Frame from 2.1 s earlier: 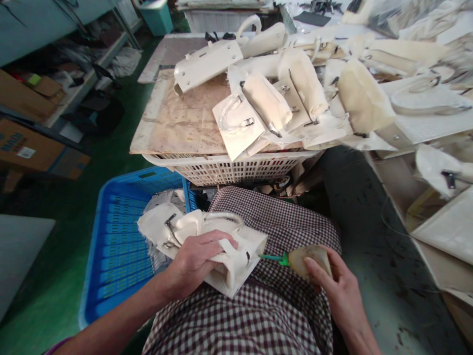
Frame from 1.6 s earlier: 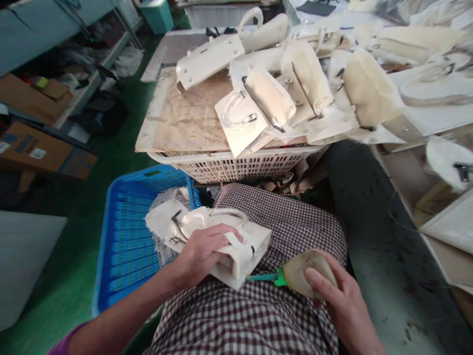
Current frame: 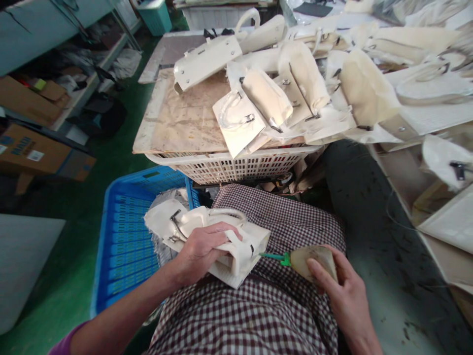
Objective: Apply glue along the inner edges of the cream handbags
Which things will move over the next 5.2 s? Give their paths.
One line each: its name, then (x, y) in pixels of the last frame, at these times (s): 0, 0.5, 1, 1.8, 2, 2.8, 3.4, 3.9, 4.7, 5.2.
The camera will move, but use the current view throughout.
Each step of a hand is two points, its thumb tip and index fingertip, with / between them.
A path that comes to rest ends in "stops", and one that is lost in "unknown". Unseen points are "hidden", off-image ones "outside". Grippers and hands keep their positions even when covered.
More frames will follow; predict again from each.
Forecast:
glue bottle with green nozzle: (310, 262) (309, 264) (309, 266) (326, 262) (350, 270) (341, 219) (308, 219) (308, 197) (337, 212) (309, 239)
cream handbag: (215, 242) (216, 242) (216, 239) (211, 233) (204, 226) (223, 234) (234, 264) (234, 236) (206, 234) (218, 240)
left hand: (232, 244)/(241, 250) (232, 244)/(243, 250) (236, 241)/(243, 247) (232, 226)/(242, 229) (221, 213)/(229, 216) (181, 206)/(185, 208) (202, 245)/(196, 219) (249, 245)/(247, 248) (219, 194)/(220, 197) (243, 203)/(242, 208)
right hand: (310, 260)/(318, 251) (308, 262)/(316, 251) (308, 266)/(317, 253) (332, 258)/(326, 255) (366, 269)/(352, 264) (376, 224)/(324, 207) (338, 209)/(290, 206) (333, 190)/(294, 199) (347, 209)/(333, 199) (310, 239)/(316, 224)

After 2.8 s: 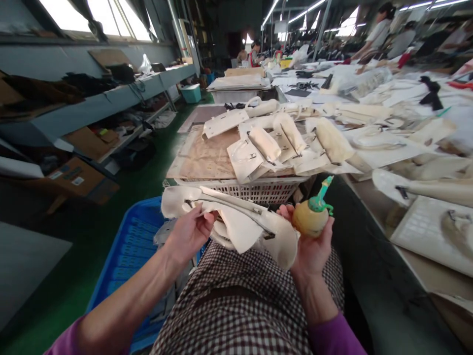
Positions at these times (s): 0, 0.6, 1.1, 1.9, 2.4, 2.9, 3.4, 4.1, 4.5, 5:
glue bottle with green nozzle: (311, 216) (286, 213) (289, 202) (314, 217) (298, 244) (293, 239) (288, 243) (287, 255) (285, 268) (291, 257)
cream handbag: (231, 224) (237, 243) (238, 231) (217, 231) (224, 244) (223, 245) (223, 247) (226, 245) stops
left hand: (203, 207)/(207, 205) (215, 236)/(214, 213) (249, 240)/(247, 245) (229, 201)/(229, 206) (246, 214)/(245, 221) (245, 214)/(245, 220) (247, 218)/(246, 223) stops
right hand: (333, 217)/(299, 208) (304, 205)/(275, 204) (304, 197)/(281, 205) (317, 211)/(312, 210) (296, 239)/(305, 235) (289, 234)/(301, 232) (284, 238)/(294, 235) (284, 254)/(291, 244) (284, 266)/(290, 252) (289, 256)/(298, 246)

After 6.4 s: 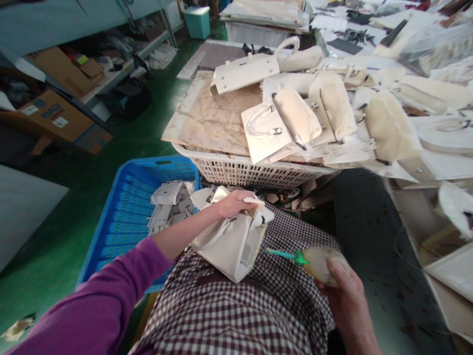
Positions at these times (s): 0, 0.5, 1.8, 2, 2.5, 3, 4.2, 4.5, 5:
glue bottle with green nozzle: (322, 264) (324, 268) (300, 261) (300, 262) (293, 263) (293, 265) (296, 262) (297, 266) (298, 263)
cream handbag: (230, 235) (208, 223) (203, 238) (198, 243) (194, 246) (197, 246) (198, 244) (197, 246) (185, 256)
left hand: (260, 206)/(254, 210) (233, 217)/(239, 227) (236, 245)/(236, 253) (227, 253)/(228, 264) (226, 259)/(224, 273) (230, 258)/(227, 269) (230, 261)/(226, 269) (228, 261)/(226, 270) (215, 271)/(217, 282)
right hand: (328, 258)/(320, 257) (325, 270)/(330, 256) (298, 266)/(307, 248) (300, 265)/(307, 249) (293, 266)/(298, 248) (294, 270)/(298, 251) (297, 268)/(303, 250) (297, 270)/(302, 252) (300, 263)/(304, 253)

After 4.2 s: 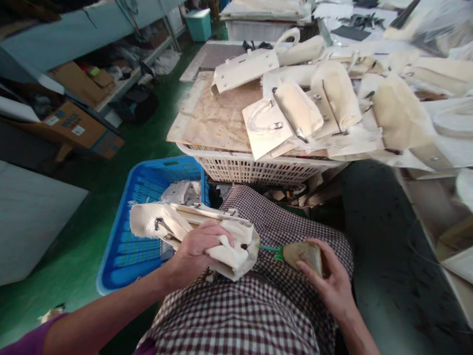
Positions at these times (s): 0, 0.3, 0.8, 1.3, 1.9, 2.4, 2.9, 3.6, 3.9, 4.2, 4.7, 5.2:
glue bottle with green nozzle: (301, 256) (301, 260) (302, 257) (292, 248) (292, 252) (292, 249) (293, 260) (294, 258) (292, 257) (293, 254) (293, 254) (291, 251)
cream handbag: (201, 237) (200, 238) (190, 248) (186, 251) (187, 250) (189, 249) stops
left hand: (232, 252)/(228, 260) (230, 253)/(228, 262) (217, 262)/(220, 273) (215, 274)/(213, 287) (216, 270)/(210, 287) (216, 268)/(207, 287) (214, 262)/(212, 280) (217, 262)/(214, 279) (215, 262)/(211, 281) stops
right hand: (301, 262)/(308, 244) (301, 263)/(306, 246) (304, 257)/(309, 247) (290, 246)/(298, 238) (291, 254)/(301, 240) (291, 241)/(291, 242) (293, 254)/(292, 251) (295, 255)/(299, 247) (292, 253)/(298, 247) (293, 251)/(301, 245) (292, 251)/(300, 244) (289, 249)/(297, 241)

